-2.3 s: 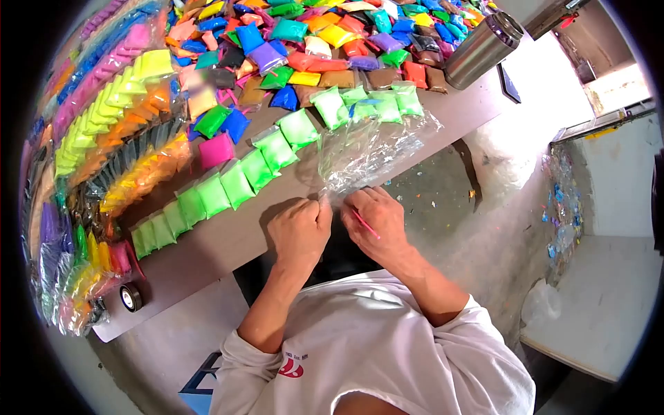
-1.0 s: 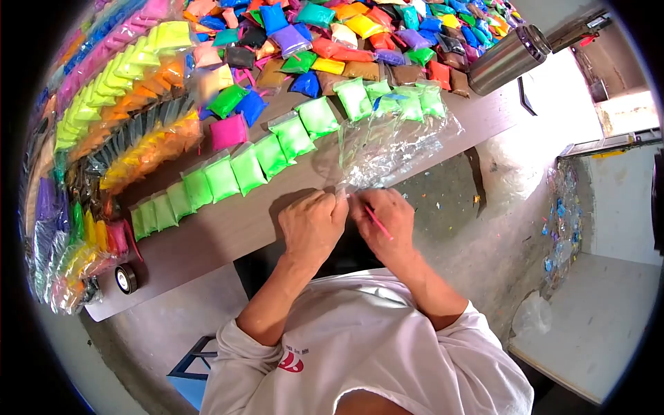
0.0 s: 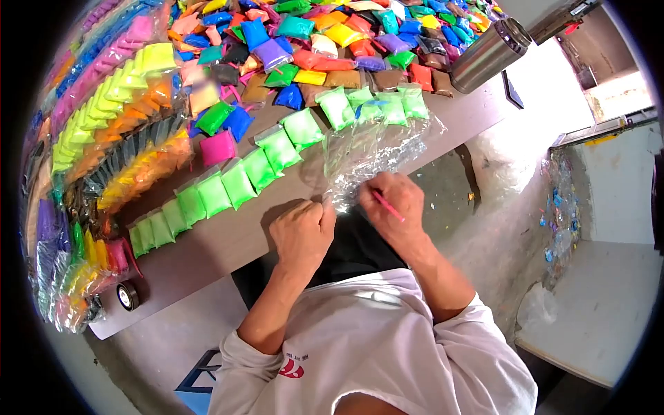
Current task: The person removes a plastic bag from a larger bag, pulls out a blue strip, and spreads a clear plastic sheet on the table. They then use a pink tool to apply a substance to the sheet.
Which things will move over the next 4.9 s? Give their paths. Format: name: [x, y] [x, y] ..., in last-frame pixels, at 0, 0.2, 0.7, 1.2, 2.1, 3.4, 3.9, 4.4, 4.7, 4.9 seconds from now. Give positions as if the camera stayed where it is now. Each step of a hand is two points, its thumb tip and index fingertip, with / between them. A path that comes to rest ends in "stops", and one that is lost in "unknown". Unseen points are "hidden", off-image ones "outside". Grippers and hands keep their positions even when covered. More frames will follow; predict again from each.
thin pink tool: [387, 204] [382, 200] [412, 181] [421, 190] [426, 183] [397, 180] [415, 171] [337, 180] [345, 172] [347, 170]
left hand: [330, 204]/[316, 223] [329, 202]/[315, 221] [329, 205]/[316, 222] [329, 205]/[316, 222] [328, 204]/[315, 223] [326, 203]/[311, 223] [327, 207]/[313, 225] [327, 204]/[316, 217] [330, 202]/[310, 216] [332, 193]/[309, 207]
right hand: [367, 186]/[375, 189] [362, 185]/[371, 187] [396, 169]/[401, 170] [402, 175]/[408, 180] [410, 168]/[414, 171] [380, 169]/[385, 167] [395, 164]/[400, 164] [303, 163]/[312, 164] [306, 163]/[314, 167] [306, 165]/[312, 169]

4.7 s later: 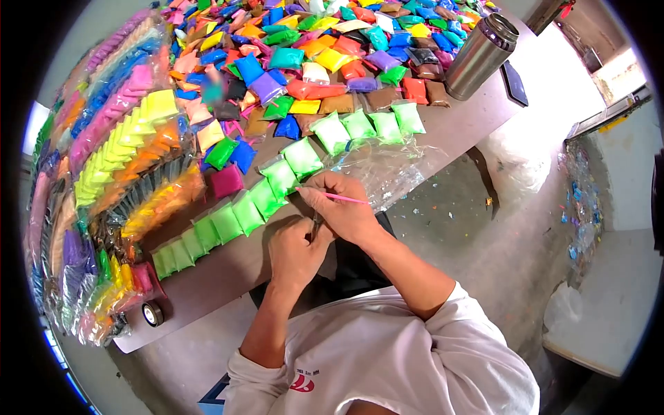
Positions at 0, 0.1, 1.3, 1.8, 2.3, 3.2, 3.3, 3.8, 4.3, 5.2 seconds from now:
clear plastic sheet: [380, 174] [381, 174] [354, 186] [363, 179] [361, 177] [359, 180] [362, 177] [367, 181] [366, 185] [361, 176]
thin pink tool: [340, 197] [342, 195] [414, 171] [362, 234] [365, 231] [375, 231] [365, 228] [418, 192] [419, 190] [385, 215]
left hand: [330, 225]/[312, 240] [331, 218]/[311, 231] [314, 217]/[303, 231] stops
right hand: [303, 192]/[312, 194] [303, 194]/[310, 197] [392, 166]/[395, 165] [350, 223]/[354, 217] [349, 219]/[351, 215] [355, 218]/[362, 216] [350, 215]/[355, 212] [399, 181]/[404, 180] [402, 179]/[408, 179] [368, 202]/[374, 202]

